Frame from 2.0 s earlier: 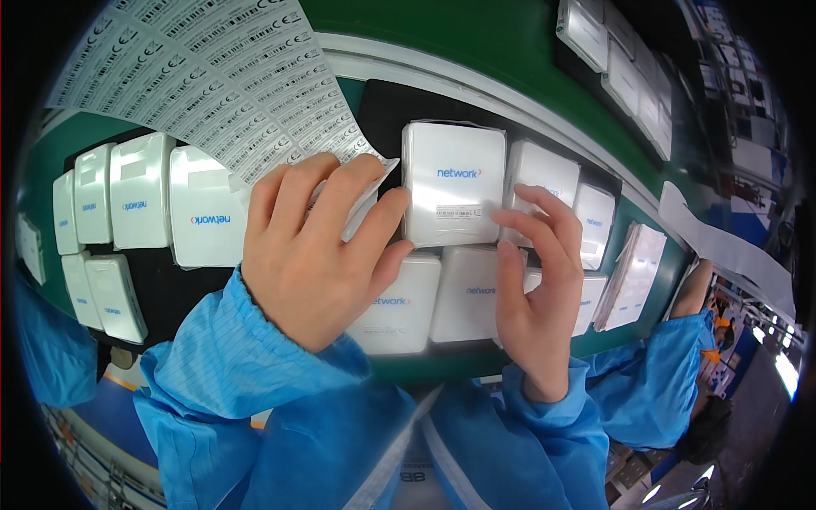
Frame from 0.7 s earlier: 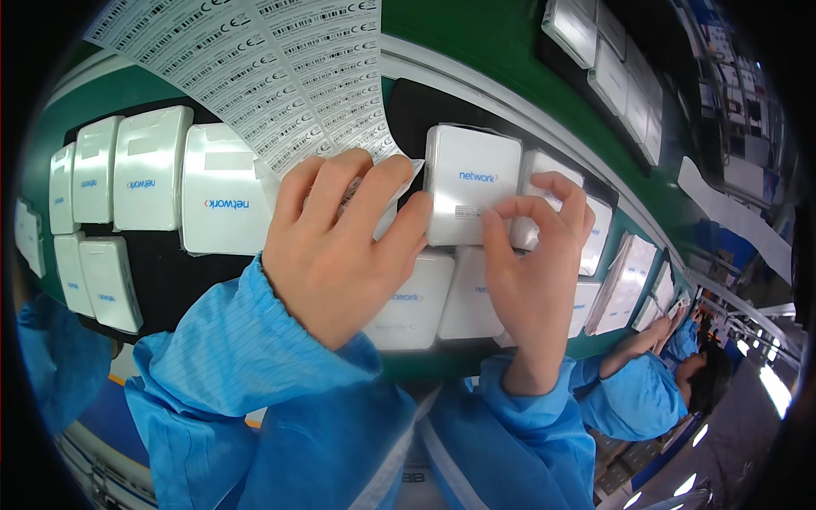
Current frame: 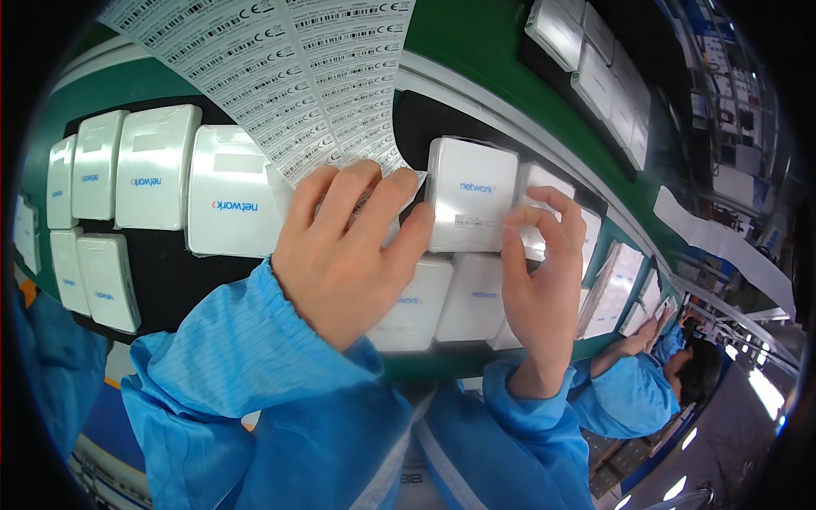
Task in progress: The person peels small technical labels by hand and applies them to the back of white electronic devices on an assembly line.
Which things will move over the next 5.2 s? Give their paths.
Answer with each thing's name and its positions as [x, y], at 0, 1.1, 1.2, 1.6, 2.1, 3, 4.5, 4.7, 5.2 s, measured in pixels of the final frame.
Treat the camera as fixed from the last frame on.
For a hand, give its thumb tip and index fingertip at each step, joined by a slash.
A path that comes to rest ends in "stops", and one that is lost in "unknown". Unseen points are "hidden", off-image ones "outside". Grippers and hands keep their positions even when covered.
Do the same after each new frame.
long strip of barcode labels: [312, 76] [317, 80] [316, 80] [319, 75] [321, 63] [340, 41] hidden [343, 59] [328, 55]
small barcode label: [474, 222] [473, 221] [472, 220] [474, 220] [481, 221] [495, 222] [468, 221] [469, 220] [476, 224]
left hand: [392, 245]/[418, 208] [380, 241]/[416, 207] [380, 240]/[415, 207] [381, 236]/[414, 205] [448, 235]/[473, 210] [434, 238]/[461, 188] unknown
right hand: [510, 234]/[512, 226] [498, 229]/[503, 225] [494, 230]/[500, 224] [501, 233]/[506, 227] [497, 234]/[501, 228] [514, 231]/[519, 231] [484, 228]/[491, 231] [484, 227]/[491, 230] [494, 227]/[495, 224]

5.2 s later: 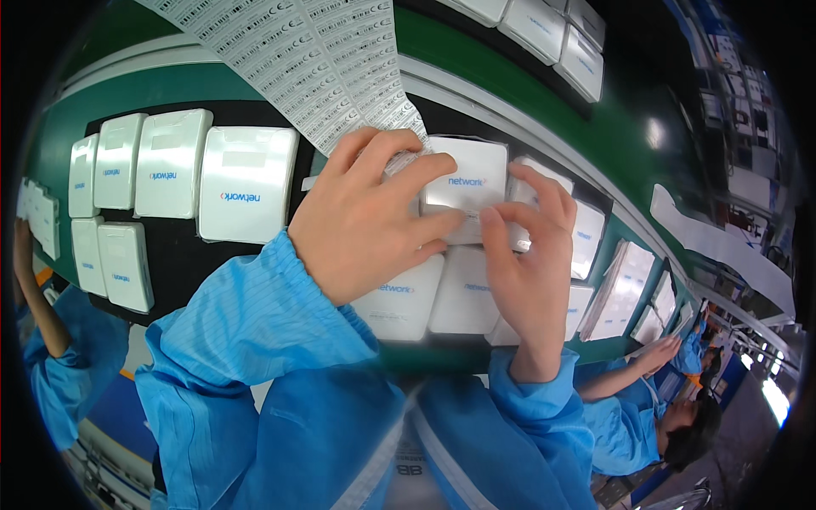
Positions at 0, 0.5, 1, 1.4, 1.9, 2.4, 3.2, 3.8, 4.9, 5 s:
long strip of barcode labels: [325, 61] [294, 49] [265, 7] hidden hidden hidden hidden hidden hidden hidden
white square network device: [464, 189] [464, 189] [468, 198] [465, 198] [450, 205] [654, 110] [643, 116] stops
white square network device: [398, 296] [398, 296] [398, 296] [398, 296] [403, 327] hidden outside stops
black tray of eight white devices: [529, 20] [529, 20] [529, 20] [529, 20] [529, 20] [529, 20] outside outside [128, 243] [131, 232]
left hand: [424, 244]/[449, 217] [415, 239]/[451, 216] [354, 206]/[404, 181] [343, 326]/[387, 290] [387, 348]/[447, 270] unknown
right hand: [489, 221]/[491, 218] [527, 225]/[532, 199] [489, 220]/[504, 162] [469, 199]/[471, 121] [422, 219]/[387, 119] [576, 108]/[604, 41] outside [578, 6]/[557, 4] [276, 177]/[291, 171] [277, 187]/[293, 186]

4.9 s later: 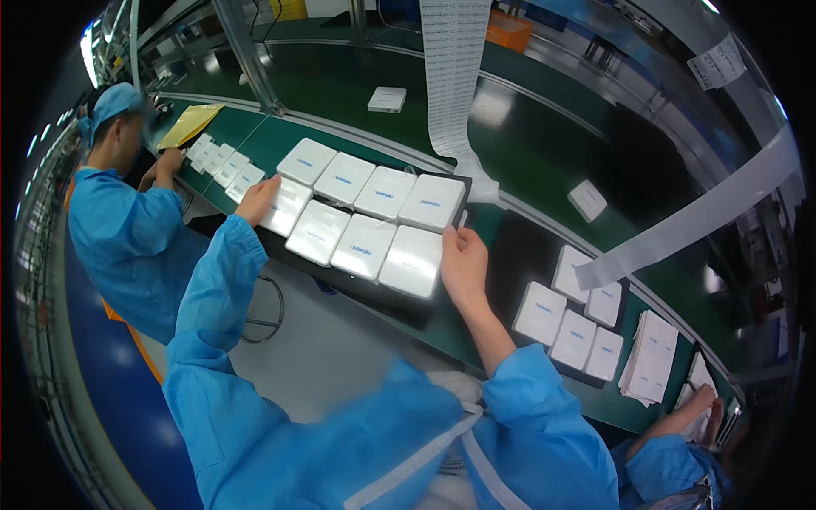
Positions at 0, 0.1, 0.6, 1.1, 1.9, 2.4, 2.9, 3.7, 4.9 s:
long strip of barcode labels: [450, 76] [450, 76] [447, 85] [547, 161] [590, 204] [574, 180] [574, 180] [494, 160] [523, 225]
small barcode label: hidden hidden hidden hidden hidden hidden [560, 267] [605, 277] [537, 320]
left hand: [278, 176]/[281, 186] [280, 182]/[279, 190] [301, 213]/[305, 190] [488, 271]/[491, 197] [539, 294]/[543, 266] [535, 274]/[538, 264] [531, 277]/[537, 259] [499, 227]/[501, 214] [507, 351]/[541, 290]
right hand: [450, 227]/[450, 236] [447, 235]/[448, 245] [460, 167]/[475, 153] [534, 232]/[540, 202] [551, 292]/[567, 249] [560, 287]/[564, 262] [562, 276]/[562, 268] [607, 289]/[607, 287] [539, 341]/[546, 340]

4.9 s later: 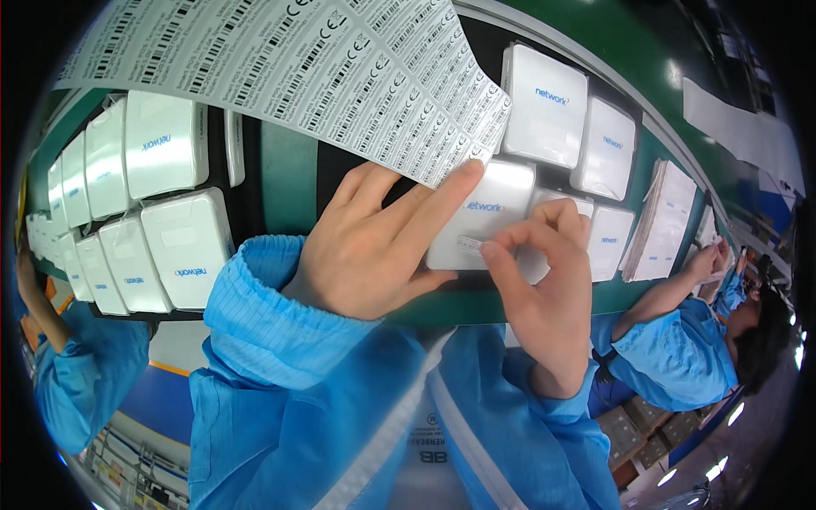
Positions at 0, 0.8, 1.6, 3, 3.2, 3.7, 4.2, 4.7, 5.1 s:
long strip of barcode labels: [319, 70] [333, 74] [335, 66] [291, 40] [282, 27] [311, 92] [462, 85] [495, 106] [359, 77]
small barcode label: [474, 242] [481, 236] [488, 237] stops
small barcode label: hidden hidden hidden hidden hidden hidden hidden [518, 283] [587, 253]
left hand: [433, 274]/[475, 165] [440, 275]/[483, 163] [440, 266]/[478, 158] [412, 243]/[441, 161] [412, 249]/[429, 174] [410, 313]/[430, 280] [446, 300]/[455, 276] [469, 293]/[473, 272] [389, 177]/[374, 162]
right hand: [487, 254]/[501, 250] [496, 249]/[510, 245] [509, 232]/[513, 235] [492, 309]/[497, 239] [507, 301]/[530, 232] [502, 279]/[516, 218] [505, 301]/[521, 269] [529, 309]/[539, 293] [598, 263]/[600, 258]

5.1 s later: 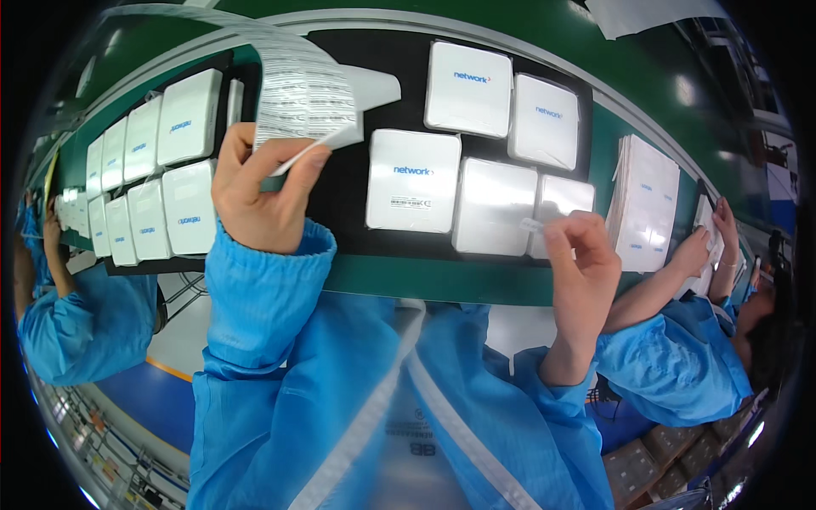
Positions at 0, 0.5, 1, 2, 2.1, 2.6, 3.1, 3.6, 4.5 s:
long strip of barcode labels: [300, 83] [304, 94] [314, 92] [311, 102] [311, 101] [309, 116] [302, 118] [291, 102] [252, 101]
small barcode label: [533, 226] [497, 233] [499, 231] [499, 231] [499, 230] [502, 230] [495, 225] stops
left hand: [325, 152]/[313, 141] [320, 148]/[316, 137] [322, 146]/[319, 136] [316, 148]/[315, 139] [316, 147]/[315, 140] [316, 162]/[317, 148] [308, 153]/[309, 145] [286, 150]/[283, 147] [298, 247]/[247, 176]
right hand: [543, 233]/[546, 229] [505, 235]/[517, 234] [508, 234]/[520, 232] [518, 234]/[519, 230] [518, 235]/[520, 230] [497, 265]/[537, 226] [477, 299]/[478, 222] [549, 279]/[588, 238] [336, 204]/[375, 89]

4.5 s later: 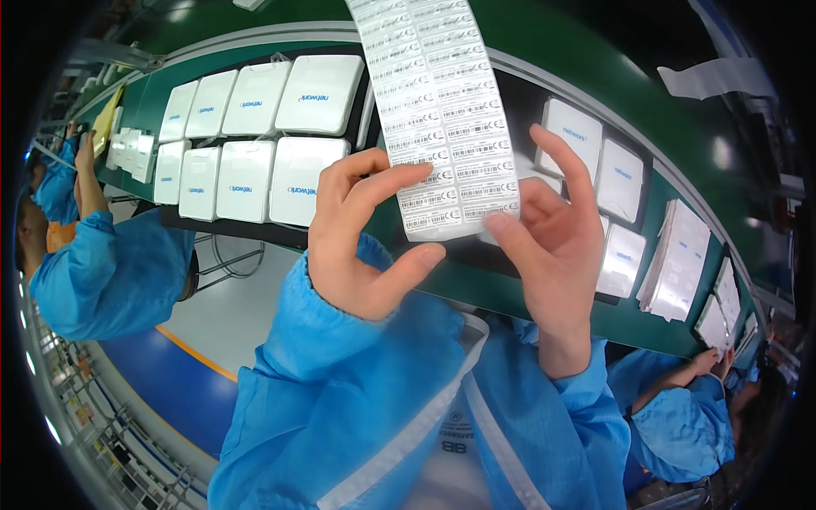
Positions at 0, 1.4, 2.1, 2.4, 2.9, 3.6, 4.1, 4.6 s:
long strip of barcode labels: [433, 102] [364, 96] [342, 117] [344, 119] [346, 119] [347, 119] [374, 124] [389, 124]
small barcode label: hidden [644, 271] [626, 273] [625, 273] [626, 272] [631, 270] [626, 263] [624, 267]
left hand: [435, 243]/[418, 165] [345, 156]/[337, 162] [324, 152]/[317, 152] [324, 150]/[316, 155] [323, 149]/[318, 155] [323, 150]/[316, 153] [331, 173]/[339, 181] [350, 180]/[349, 195]
right hand: [488, 213]/[531, 130] [635, 282]/[635, 286] [613, 286]/[619, 288] [611, 286]/[617, 289] [613, 285]/[617, 287] [623, 288]/[624, 289] [620, 292]/[619, 297] [585, 342]/[611, 277]

